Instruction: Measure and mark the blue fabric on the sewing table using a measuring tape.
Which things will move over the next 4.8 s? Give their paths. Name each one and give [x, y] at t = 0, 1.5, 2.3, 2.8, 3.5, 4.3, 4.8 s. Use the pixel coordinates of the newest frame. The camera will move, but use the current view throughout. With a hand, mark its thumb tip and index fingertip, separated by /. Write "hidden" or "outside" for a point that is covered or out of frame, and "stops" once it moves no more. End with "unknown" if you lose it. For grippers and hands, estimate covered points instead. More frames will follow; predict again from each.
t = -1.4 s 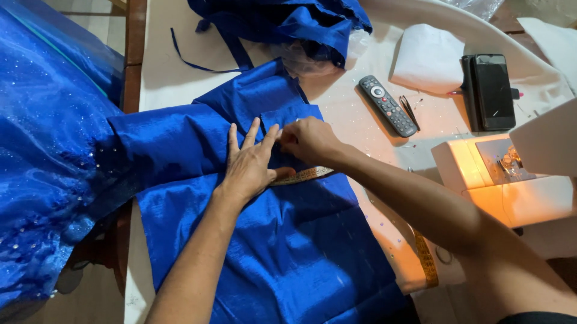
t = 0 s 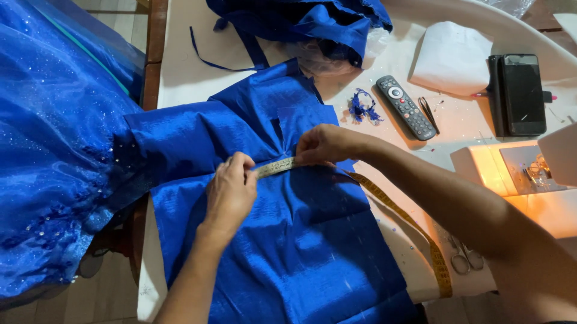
yellow measuring tape: [380, 194] [371, 188] [376, 188] [378, 197] [374, 197] [375, 197] [369, 185]
white tailor's chalk: hidden hidden hidden [253, 160] [256, 169] [258, 169] [268, 118]
left hand: [254, 176]/[249, 168] [337, 214]/[298, 169] stops
right hand: [300, 163]/[301, 160] [307, 155]/[313, 153] [293, 142]/[289, 137] [253, 162]/[250, 159] [253, 159]/[258, 163] [253, 161]/[259, 163] [270, 125]/[260, 116]

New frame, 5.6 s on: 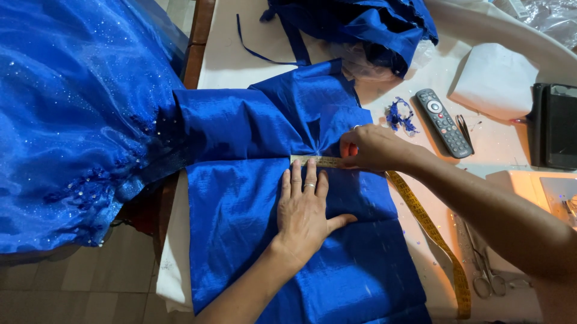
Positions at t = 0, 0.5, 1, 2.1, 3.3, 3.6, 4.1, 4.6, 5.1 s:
yellow measuring tape: [410, 200] [381, 209] [376, 207] [373, 202] [371, 197] [371, 199] [372, 199] [372, 198] [377, 201]
white tailor's chalk: hidden hidden hidden [302, 132] [257, 155] [259, 160] [263, 166] [267, 137] [272, 104]
left hand: [357, 221]/[323, 171] [347, 221]/[307, 175] [341, 217]/[298, 174] [340, 215]/[297, 170] stops
right hand: [340, 166]/[345, 156] [312, 161]/[317, 156] [303, 161]/[314, 153] [298, 135]/[293, 136] [259, 153]/[258, 152] [254, 152]/[261, 157] [257, 155]/[263, 159] [259, 158]/[265, 160] [275, 113]/[268, 107]

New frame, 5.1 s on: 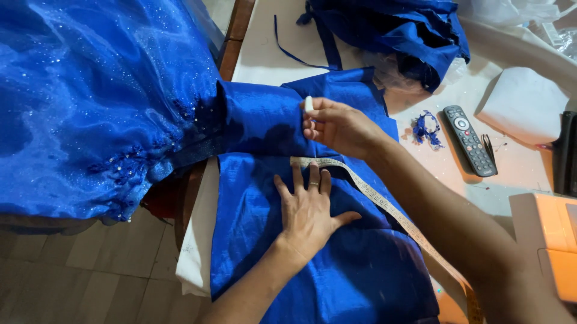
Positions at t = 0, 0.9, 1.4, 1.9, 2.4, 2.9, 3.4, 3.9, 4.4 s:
yellow measuring tape: [394, 212] [386, 209] [382, 208] [382, 208] [391, 213] [406, 206] [411, 229] [498, 277] [498, 277]
blue satin fabric panel: [316, 198] [318, 197] [313, 201] [332, 211] [332, 216] [335, 216] [328, 221] [326, 226] [319, 222]
left hand: [360, 217]/[324, 172] [270, 209]/[267, 209] [218, 201]/[221, 215] [237, 203]/[230, 188] [249, 206]/[238, 195] [217, 206]/[216, 202] [211, 210]/[209, 199] [274, 254]/[261, 264] [251, 266]/[234, 228]
right hand: [310, 113]/[303, 106] [245, 139]/[242, 127] [303, 125]/[296, 132] [399, 185]/[416, 199] [411, 204]/[414, 206] [442, 213]/[452, 224] [446, 239]/[462, 241] [282, 177]/[283, 166] [289, 211]/[294, 149]

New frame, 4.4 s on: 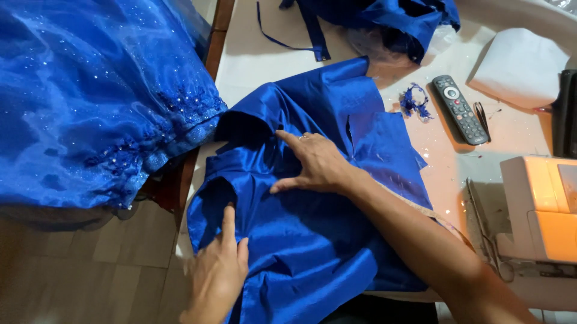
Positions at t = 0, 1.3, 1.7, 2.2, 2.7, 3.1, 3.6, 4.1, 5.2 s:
yellow measuring tape: [424, 212] [374, 215] [371, 207] [373, 205] [376, 207] [375, 208] [373, 207] [370, 205] [357, 205]
white tailor's chalk: hidden hidden hidden hidden hidden hidden hidden [336, 140] [297, 151]
left hand: [246, 240]/[228, 207] [320, 226]/[285, 178] [301, 217]/[249, 167] [309, 197]/[305, 178] [313, 202]/[301, 178] [316, 202]/[303, 178] [316, 203]/[306, 175] [317, 202]/[305, 176] [314, 200]/[296, 182]
right hand: [276, 187]/[279, 129] [297, 173]/[299, 175] [305, 177]/[309, 173] [302, 174]/[311, 170] [310, 169]/[316, 169] [310, 169]/[317, 170] [310, 168]/[316, 168] [332, 143]/[325, 144] [294, 153]/[297, 149]

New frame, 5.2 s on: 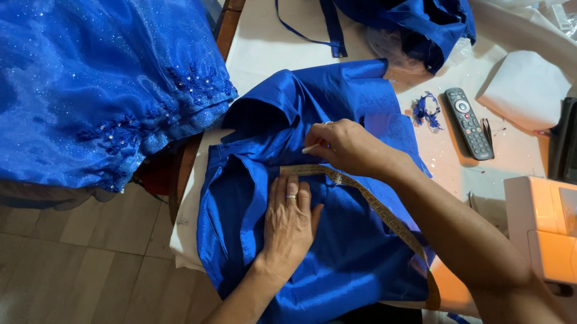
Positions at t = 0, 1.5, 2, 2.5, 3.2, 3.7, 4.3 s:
yellow measuring tape: [386, 214] [383, 217] [386, 218] [392, 221] [440, 211] [412, 229] [465, 245]
white tailor's chalk: [309, 149] [286, 173] [287, 174] [367, 126] hidden hidden hidden
left hand: [322, 202]/[305, 182] [320, 205]/[310, 179] [321, 205]/[311, 178] [323, 206]/[313, 179] [264, 209]/[233, 187] [214, 161]/[217, 182] [231, 247]/[218, 261]
right hand: [306, 151]/[310, 147] [276, 165]/[284, 168] [277, 165]/[283, 169] [367, 129]/[360, 129] [445, 227]/[441, 236] [399, 266]/[409, 244] [455, 271]/[443, 255]

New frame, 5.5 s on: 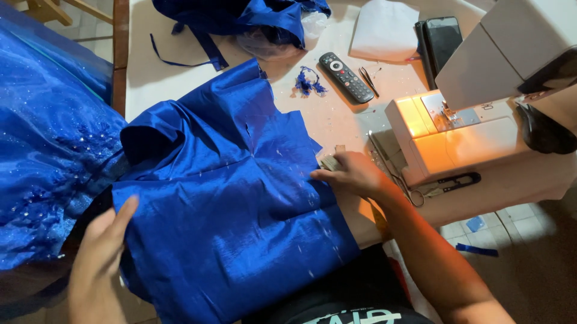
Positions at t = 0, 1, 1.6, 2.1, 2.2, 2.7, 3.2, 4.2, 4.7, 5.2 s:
yellow measuring tape: [335, 164] [325, 159] hidden hidden hidden [383, 292] stops
blue satin fabric panel: [234, 193] [222, 179] [215, 177] stops
left hand: [137, 200]/[145, 208] [149, 216]/[105, 194] [272, 224]/[263, 191] [306, 221]/[284, 174] [309, 223]/[282, 176] [304, 201]/[269, 156] [281, 246]/[262, 228] [306, 257]/[288, 222] stops
right hand: [310, 178]/[335, 179] [317, 178]/[332, 166] [371, 299]/[372, 306] unknown

